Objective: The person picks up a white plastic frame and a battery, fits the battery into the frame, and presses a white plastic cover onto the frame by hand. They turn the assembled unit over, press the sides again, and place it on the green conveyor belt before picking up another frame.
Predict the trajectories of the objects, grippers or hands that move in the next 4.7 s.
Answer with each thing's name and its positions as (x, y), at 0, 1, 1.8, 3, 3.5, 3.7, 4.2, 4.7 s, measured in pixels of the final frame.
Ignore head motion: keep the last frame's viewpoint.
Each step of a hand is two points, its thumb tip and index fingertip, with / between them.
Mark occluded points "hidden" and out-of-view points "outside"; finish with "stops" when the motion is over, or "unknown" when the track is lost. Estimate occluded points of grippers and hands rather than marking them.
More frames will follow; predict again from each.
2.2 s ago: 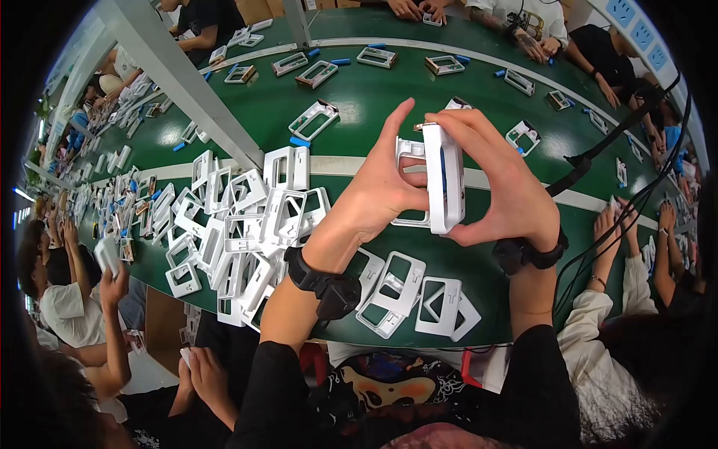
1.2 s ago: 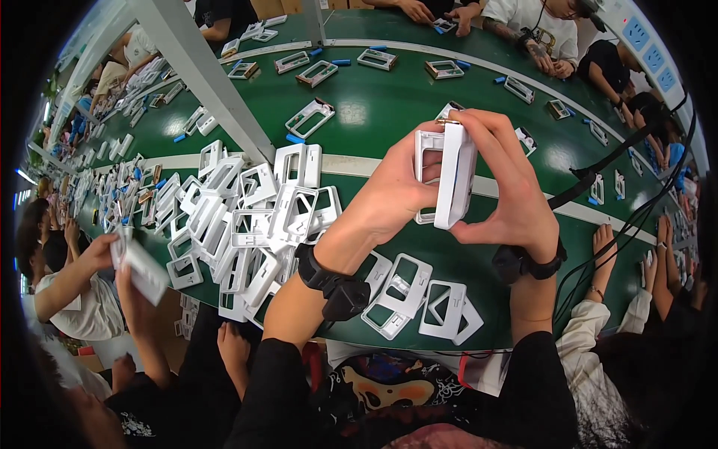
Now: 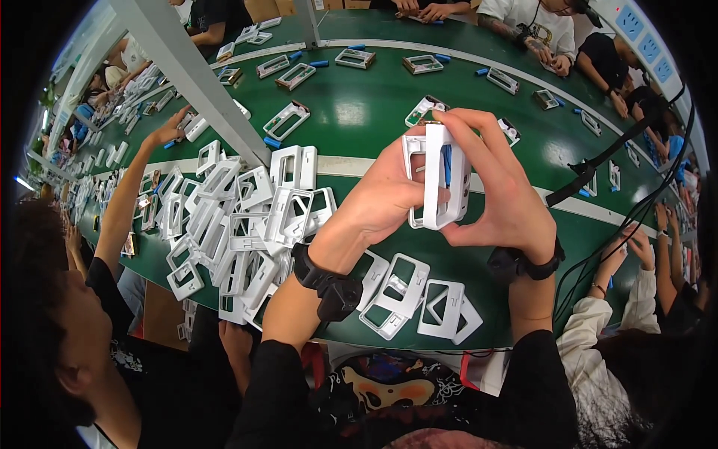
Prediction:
white plastic frame with gold end: (445, 176) (443, 180) (441, 171) (436, 173) (443, 166) (447, 156) (466, 155) (443, 177)
white plastic cover: (415, 180) (416, 181) (415, 178) (413, 176) (416, 172) (415, 168) (413, 164) (396, 153)
blue battery: (447, 165) (448, 169) (445, 167) hidden (442, 159) (438, 154) (429, 142) (403, 129)
left hand: (447, 196)/(451, 133) (452, 202)/(457, 142) (427, 153)/(451, 146) (401, 117)/(445, 135) (396, 112)/(446, 128) (391, 114)/(440, 127) (431, 150)/(427, 118) (404, 133)/(398, 107)
right hand: (450, 218)/(437, 117) (451, 224)/(431, 125) (444, 212)/(427, 118) (437, 216)/(419, 120) (443, 210)/(431, 113) (444, 203)/(441, 102) (456, 208)/(465, 89) (446, 213)/(442, 114)

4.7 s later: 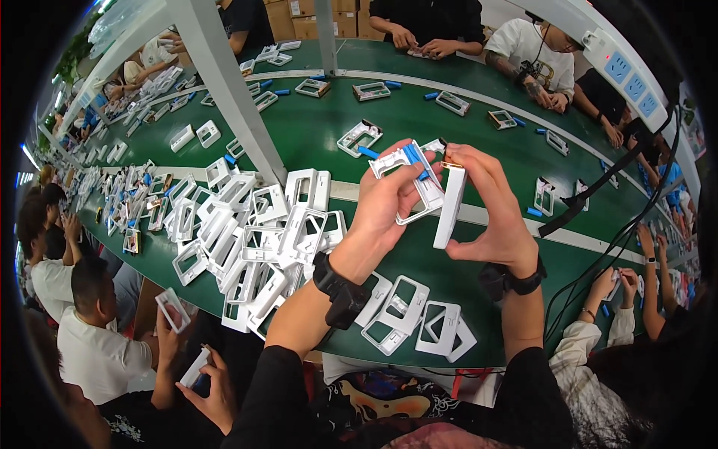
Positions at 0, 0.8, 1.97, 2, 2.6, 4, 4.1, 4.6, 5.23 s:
white plastic frame with gold end: (450, 205) (456, 195) (460, 194) (460, 194) (460, 202) (448, 200) stops
white plastic cover: (408, 183) (412, 178) (418, 184) (418, 184) (419, 187) (426, 191) (427, 193) stops
blue battery: (416, 162) (421, 158) (425, 164) (425, 164) (429, 168) (453, 192) stops
left hand: (417, 165)/(412, 142) (438, 180)/(415, 130) (440, 186)/(394, 143) (442, 187)/(392, 141) (449, 195)/(384, 137) (460, 219)/(445, 147) (459, 221)/(448, 149) (456, 213)/(446, 151) (457, 202)/(444, 154)

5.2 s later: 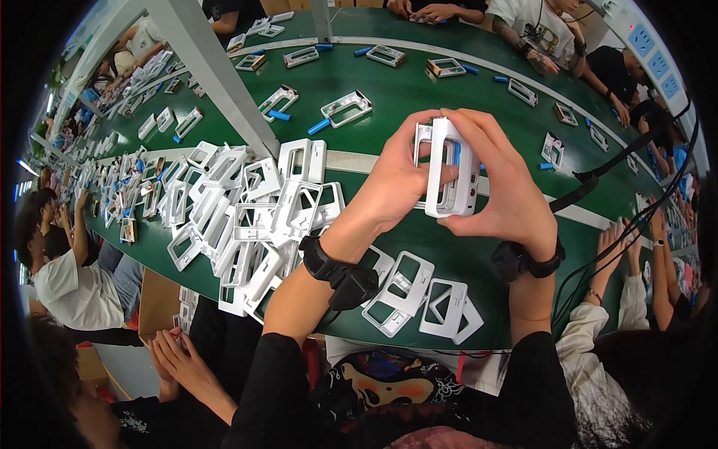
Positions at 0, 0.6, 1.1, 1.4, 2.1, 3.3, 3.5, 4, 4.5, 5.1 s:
white plastic frame with gold end: (451, 167) (452, 168) (448, 166) (443, 158) (447, 154) (436, 165) (434, 167) (436, 167) (433, 160) (427, 153)
white plastic cover: (423, 164) (423, 164) (426, 166) (424, 158) (435, 159) (426, 165) (423, 167) (425, 167) (421, 157) (417, 150)
blue battery: (457, 157) (456, 155) (454, 159) (448, 151) hidden hidden (434, 156) hidden hidden hidden
left hand: (462, 171)/(448, 118) (457, 171)/(446, 118) (425, 127)/(449, 119) (420, 120)/(444, 110) (462, 166)/(447, 113) (402, 122)/(434, 115) (403, 120)/(435, 124) (406, 122)/(438, 130) (432, 130)/(441, 126) (428, 130)/(428, 114)
right hand: (453, 217)/(445, 114) (453, 217)/(445, 113) (448, 206)/(441, 117) (442, 198)/(436, 109) (427, 188)/(444, 143) (435, 201)/(422, 119) (435, 202)/(421, 118) (436, 203)/(423, 119) (436, 200)/(423, 121) (427, 195)/(421, 119)

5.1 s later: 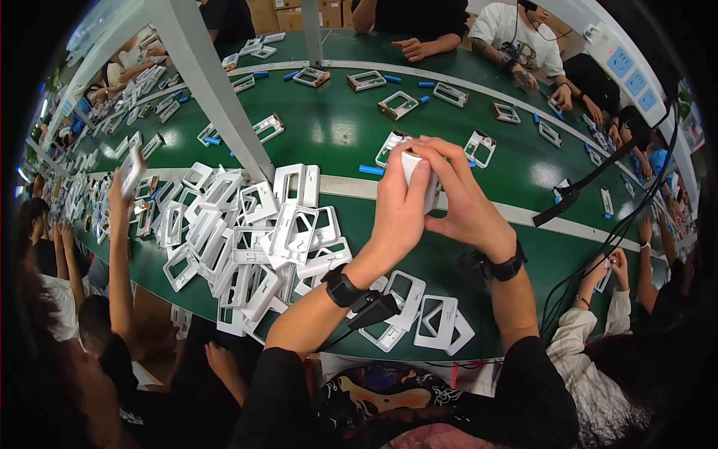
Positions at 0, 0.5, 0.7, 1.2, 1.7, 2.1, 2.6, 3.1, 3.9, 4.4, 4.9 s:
white plastic frame with gold end: (421, 180) (422, 174) (404, 168) (415, 169) (438, 186) (461, 207) (444, 182) (474, 169) (478, 172) (456, 156) (455, 158)
white plastic cover: (412, 177) (418, 175) (399, 170) (412, 170) (437, 189) (459, 215) (444, 182) (469, 167) (473, 170) (456, 156) (454, 161)
left hand: (422, 158)/(421, 143) (387, 135)/(412, 137) (363, 133)/(395, 135) (379, 130)/(410, 141) (404, 169)/(420, 160) (424, 219)/(432, 180) (441, 173)/(437, 155) (461, 208)/(456, 164) (453, 206)/(451, 164) (441, 179)/(432, 150) (433, 158)/(424, 152)
right hand: (421, 217)/(415, 149) (426, 190)/(437, 121) (435, 177)/(420, 148) (422, 187)/(418, 205) (446, 163)/(428, 172) (482, 212)/(450, 185) (470, 142)/(432, 148) (500, 153)/(457, 140) (500, 162)/(460, 145) (495, 145)/(460, 137) (474, 138)/(465, 116)

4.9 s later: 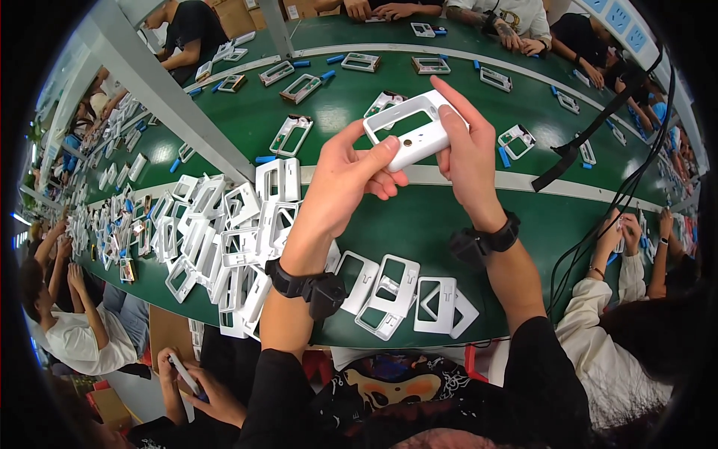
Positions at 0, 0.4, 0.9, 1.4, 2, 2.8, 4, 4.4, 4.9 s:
white plastic frame with gold end: (413, 130) (397, 121) (359, 127) stops
white plastic cover: (413, 134) (400, 125) (413, 128) stops
white plastic frame with gold end: (516, 141) (516, 141) (516, 141) (516, 141) (516, 141) (493, 122) (382, 198) (426, 215) hidden
blue battery: (504, 157) (504, 157) (504, 157) (504, 157) (504, 157) (504, 157) (413, 240) (421, 204) (448, 190)
white plastic cover: (395, 284) (395, 284) (395, 284) (395, 284) (395, 284) (395, 284) (395, 284) (408, 289) (377, 170)
left hand: (395, 135)/(392, 129) (367, 126)/(351, 112) (272, 107)/(263, 88) (301, 111)/(309, 103) (307, 117)/(316, 111) (338, 119)/(344, 112) (386, 134)/(403, 130) (388, 304)/(415, 253) (369, 162)/(405, 159)
right hand: (443, 105)/(434, 83) (432, 110)/(420, 102) (433, 136)/(441, 117) (418, 189)/(418, 167) (486, 156)/(504, 118) (467, 149)/(486, 102) (429, 243)/(442, 84) (436, 208)/(474, 66) (458, 179)/(518, 62)

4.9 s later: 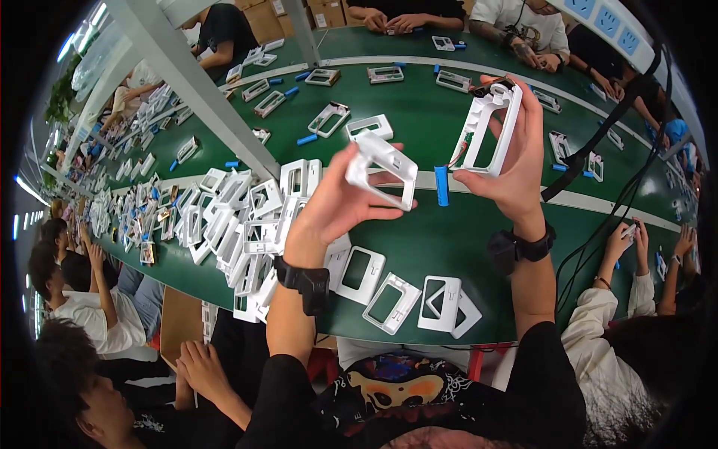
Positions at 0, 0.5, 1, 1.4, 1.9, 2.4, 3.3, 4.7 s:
white plastic frame with gold end: (487, 128) (478, 118) (461, 124) (466, 119) (499, 106) (498, 113) (483, 117) (447, 137)
blue battery: (442, 186) (442, 180) (436, 184) (438, 181) (466, 154) (447, 178) (441, 174) (423, 144)
white plastic cover: (383, 171) (424, 198) (421, 210) (425, 202) (447, 175) (456, 164) (452, 160) (424, 166)
left hand: (374, 161)/(408, 162) (413, 147)/(451, 190) (414, 152)/(450, 207) (412, 146)/(452, 196) (446, 200)/(435, 132) (448, 209)/(439, 118) (439, 204)/(435, 111) (394, 126)/(454, 140)
right hand: (450, 176)/(506, 73) (448, 166)/(511, 71) (437, 180)/(491, 75) (441, 168)/(496, 76) (466, 131)/(529, 82) (461, 151)/(526, 84) (450, 160)/(512, 84) (454, 181)/(479, 86)

